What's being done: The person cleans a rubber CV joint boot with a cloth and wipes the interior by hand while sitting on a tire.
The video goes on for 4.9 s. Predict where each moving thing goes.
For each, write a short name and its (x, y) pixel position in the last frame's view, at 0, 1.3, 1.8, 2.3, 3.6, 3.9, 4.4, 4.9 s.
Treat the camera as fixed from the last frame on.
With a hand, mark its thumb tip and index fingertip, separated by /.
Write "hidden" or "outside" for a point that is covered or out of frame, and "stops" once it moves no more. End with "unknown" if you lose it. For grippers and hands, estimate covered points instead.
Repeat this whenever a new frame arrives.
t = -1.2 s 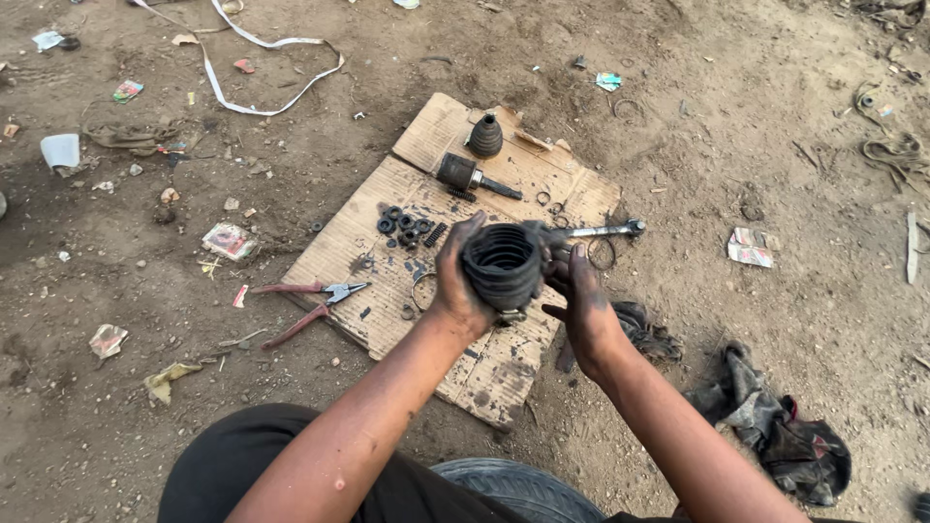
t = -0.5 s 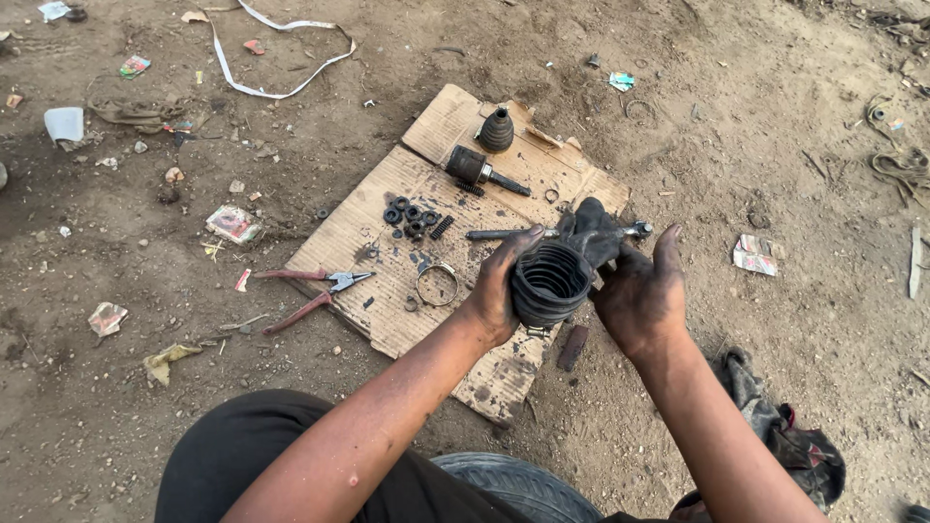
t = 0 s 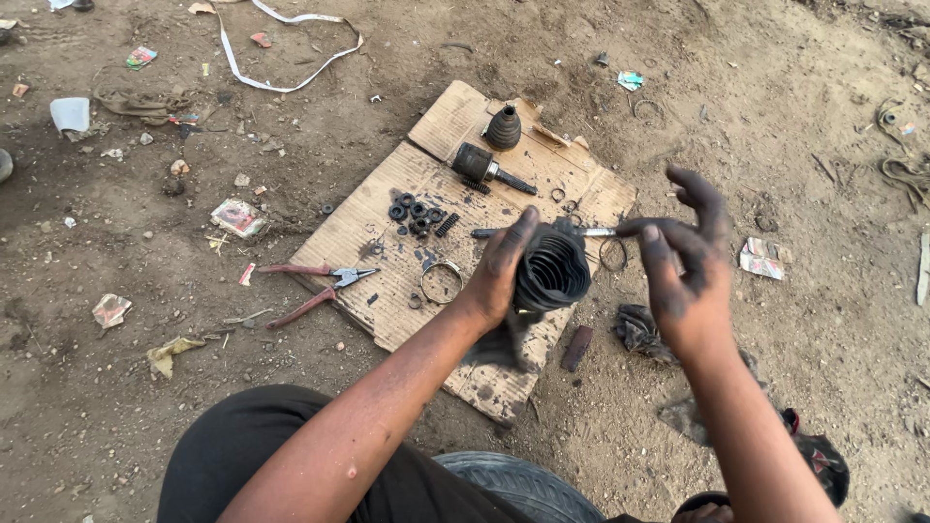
black ribbed rubber CV boot: (551, 269) (551, 262) (538, 263) (525, 257) (539, 234) (538, 244) (550, 256) (544, 249)
dark greasy cloth: (501, 344) (544, 207) (535, 212) (546, 317) (531, 305) (532, 309) (544, 322) (541, 315)
left hand: (524, 215)/(572, 249) (534, 211)/(559, 231) (503, 201)/(547, 228) (482, 191)/(556, 220) (519, 204)/(549, 201) (527, 214)/(558, 216) (533, 221)/(572, 229) (525, 211)/(562, 219)
right hand: (644, 239)/(624, 235) (543, 309)/(544, 246) (528, 331)/(530, 250) (570, 276)/(567, 251) (577, 268)/(574, 227) (591, 266)/(577, 240) (590, 284)/(574, 249) (602, 272)/(575, 239)

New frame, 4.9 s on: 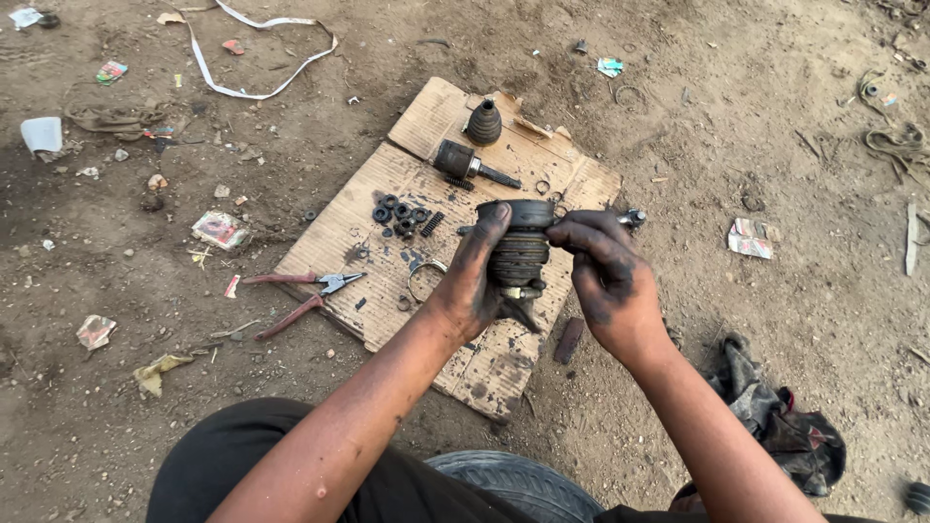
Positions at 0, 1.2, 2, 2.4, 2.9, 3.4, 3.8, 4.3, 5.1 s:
dark greasy cloth: (519, 312) (499, 304) (443, 261) (436, 260) (494, 300) (425, 256) (436, 249) (442, 253) (449, 262)
left hand: (495, 209)/(536, 214) (482, 197)/(539, 202) (496, 214)/(512, 200) (491, 209)/(513, 194) (512, 219)/(525, 189) (523, 230)/(499, 180) (527, 247)/(496, 183) (528, 245)/(498, 192) (530, 248)/(506, 210)
right hand: (579, 265)/(549, 234) (578, 285)/(542, 238) (572, 284)/(552, 230) (570, 287)/(534, 237) (590, 273)/(566, 228) (572, 288)/(556, 229) (563, 298)/(551, 239) (558, 306)/(538, 253) (556, 302)/(536, 263)

